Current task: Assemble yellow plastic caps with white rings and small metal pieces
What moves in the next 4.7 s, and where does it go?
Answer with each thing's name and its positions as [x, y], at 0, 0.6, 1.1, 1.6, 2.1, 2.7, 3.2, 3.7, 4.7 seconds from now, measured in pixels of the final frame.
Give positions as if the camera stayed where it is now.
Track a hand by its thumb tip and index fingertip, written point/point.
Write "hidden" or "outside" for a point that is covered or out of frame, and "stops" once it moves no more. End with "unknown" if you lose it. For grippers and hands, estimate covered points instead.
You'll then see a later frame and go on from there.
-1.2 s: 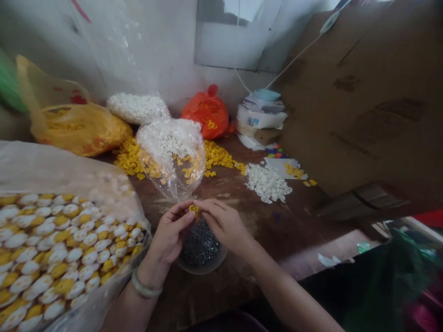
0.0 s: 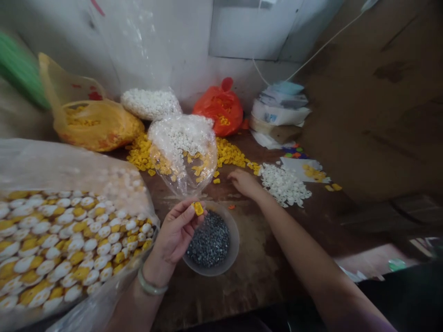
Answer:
yellow plastic shell: [198, 208] [198, 208] [199, 204] [195, 201] [195, 206] [190, 204] [201, 213] [209, 225] [183, 198]
yellow plastic cap: hidden [224, 190] [203, 203] [197, 200] [197, 205] [192, 203] [202, 211] [210, 224] [184, 197]
white plastic cap: hidden hidden hidden hidden hidden hidden [242, 192] [214, 219] [184, 194]
left hand: [197, 209]/[196, 200] [197, 209]/[196, 201] [198, 210]/[192, 200] [196, 207]/[189, 200] [196, 207]/[189, 200] [191, 203]/[186, 195] [206, 215]/[199, 204] [205, 222]/[212, 223] [186, 198]/[181, 192]
right hand: [233, 178]/[226, 178] [219, 191]/[220, 190] [204, 204]/[203, 198] [196, 203]/[198, 200] [195, 210]/[195, 201] [226, 198]/[221, 193] [242, 195]/[238, 190] [212, 225]/[209, 215] [175, 168]/[179, 166]

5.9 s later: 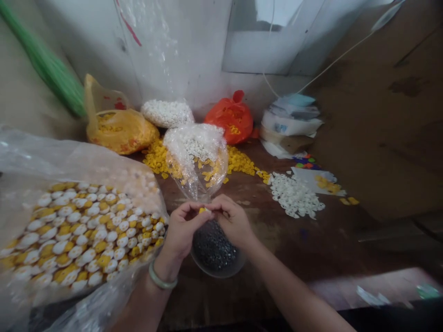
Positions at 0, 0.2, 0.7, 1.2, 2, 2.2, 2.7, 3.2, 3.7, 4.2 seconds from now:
yellow plastic shell: [203, 211] [184, 205] hidden hidden hidden hidden hidden hidden hidden hidden
yellow plastic cap: [203, 210] [185, 204] hidden hidden hidden hidden hidden hidden hidden hidden
white plastic ring: [208, 211] [191, 202] hidden hidden hidden hidden hidden hidden hidden hidden
yellow plastic shell: hidden hidden hidden hidden hidden [201, 211] [203, 217] [207, 220] [205, 222] [203, 216]
left hand: [210, 212]/[205, 206] [189, 209]/[190, 200] [115, 198]/[113, 194] [171, 182]/[171, 177] [194, 208]/[198, 202] [206, 213]/[207, 204] [211, 222]/[203, 211] [214, 226]/[206, 220] [212, 226]/[209, 222] [206, 220]/[201, 210]
right hand: [211, 210]/[204, 210] [217, 209]/[210, 200] [214, 222]/[206, 222] [214, 232]/[211, 236] [219, 230]/[213, 233] [220, 232]/[214, 234] [216, 213]/[218, 214] [212, 217]/[207, 222] [210, 223]/[200, 220] [218, 213]/[210, 196]

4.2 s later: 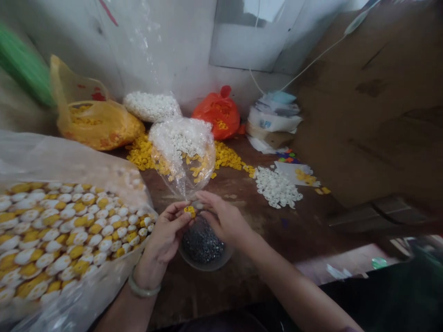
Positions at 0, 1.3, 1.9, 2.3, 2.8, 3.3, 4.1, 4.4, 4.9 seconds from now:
yellow plastic shell: [190, 211] [192, 211] [193, 210] [190, 210] [192, 213] [187, 210] [180, 203] [178, 201] [174, 200]
yellow plastic cap: hidden [218, 183] [196, 206] [191, 208] [193, 211] [189, 208] [180, 202] [178, 200] [175, 198]
left hand: [193, 214]/[189, 205] [191, 211]/[190, 206] [195, 212]/[189, 207] [194, 214]/[189, 209] [196, 215]/[187, 208] [189, 208]/[184, 200] [181, 203]/[176, 198] [178, 202]/[174, 199] [176, 201]/[172, 197]
right hand: [206, 207]/[197, 191] [217, 186]/[216, 183] [201, 206]/[194, 207] [198, 209]/[192, 215] [190, 218]/[189, 203] [203, 200]/[200, 188] [194, 173]/[190, 174] [190, 166]/[183, 160] [181, 160]/[182, 159]

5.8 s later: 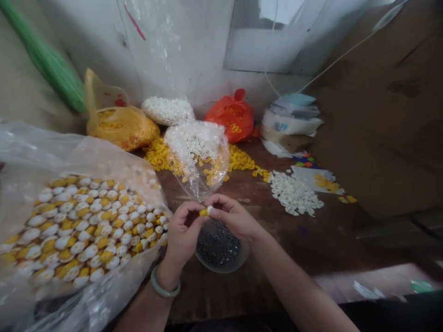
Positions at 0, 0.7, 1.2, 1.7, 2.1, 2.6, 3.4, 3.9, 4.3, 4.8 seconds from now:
yellow plastic shell: [204, 213] [216, 222] [216, 230] [216, 227] [211, 227] [204, 217] [200, 208] [206, 214] [216, 220] [216, 225]
yellow plastic cap: [205, 212] [216, 220] [217, 229] [214, 227] [212, 226] [206, 216] [201, 207] [208, 213] [217, 220] [217, 225]
white plastic ring: [210, 210] [219, 218] [220, 224] [218, 220] [215, 220] [208, 212] hidden hidden [193, 203] [193, 203]
white plastic cap: hidden hidden hidden hidden hidden hidden hidden hidden [247, 199] [219, 220]
left hand: [206, 215]/[204, 210] [206, 222]/[215, 223] [208, 226]/[218, 229] [208, 224]/[218, 227] [209, 225]/[214, 224] [205, 218]/[203, 215] [197, 210]/[200, 209] [206, 216]/[204, 210] [218, 224]/[213, 215] [214, 225]/[215, 224]
right hand: [209, 212]/[208, 205] [220, 220]/[215, 218] [220, 227]/[216, 224] [222, 221]/[215, 223] [219, 221]/[208, 226] [217, 214]/[209, 214] [198, 168]/[198, 170] [278, 194]/[272, 195] [247, 200]/[243, 196] [220, 218]/[219, 217]

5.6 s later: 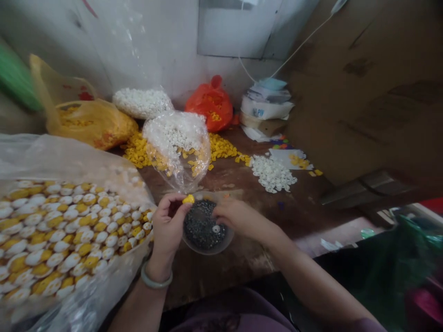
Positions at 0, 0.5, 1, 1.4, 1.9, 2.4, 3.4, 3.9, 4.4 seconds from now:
yellow plastic shell: [188, 200] [204, 210] [205, 216] [147, 191] [156, 192] [158, 191] [169, 195] [170, 195] hidden
yellow plastic cap: [190, 198] [205, 209] [205, 215] [148, 191] [158, 191] [159, 191] [169, 194] [171, 194] hidden
white plastic ring: [178, 195] [178, 195] [178, 195] [178, 195] [178, 195] [171, 196] [160, 193] hidden hidden
white plastic cap: [216, 229] [211, 200] [207, 212] [147, 187] [156, 188] [158, 188] [170, 192] hidden hidden
left hand: [188, 202]/[185, 199] [201, 211]/[203, 210] [201, 216]/[208, 213] [145, 190]/[142, 190] [153, 192]/[152, 191] [154, 191]/[153, 193] [171, 197]/[167, 194] [172, 193]/[167, 190] [158, 187]/[166, 193]
right hand: [216, 219]/[214, 223] [211, 203]/[208, 196] [206, 212]/[207, 216] [182, 189]/[178, 190] [176, 192]/[173, 193] [178, 199]/[174, 199] [177, 194]/[174, 194] [182, 192]/[173, 195] [90, 212]/[80, 207]

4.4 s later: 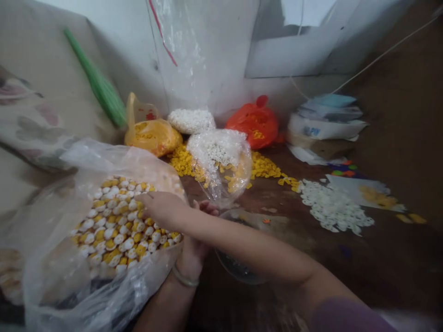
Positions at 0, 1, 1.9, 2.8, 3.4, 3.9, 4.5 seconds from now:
yellow plastic shell: hidden hidden [212, 208] [223, 214] [232, 230] [229, 226] [217, 208]
left hand: [199, 198]/[206, 204] [205, 202]/[207, 208] [211, 205]/[212, 206] [221, 211]/[221, 212] [230, 220]/[232, 225] [229, 220]/[229, 224] [217, 207]/[215, 206]
right hand: [145, 208]/[139, 202] [190, 183]/[187, 182] [216, 208]/[211, 201] [242, 228]/[240, 231] [233, 218]/[228, 222] [235, 220]/[221, 222] [223, 173]/[224, 171]

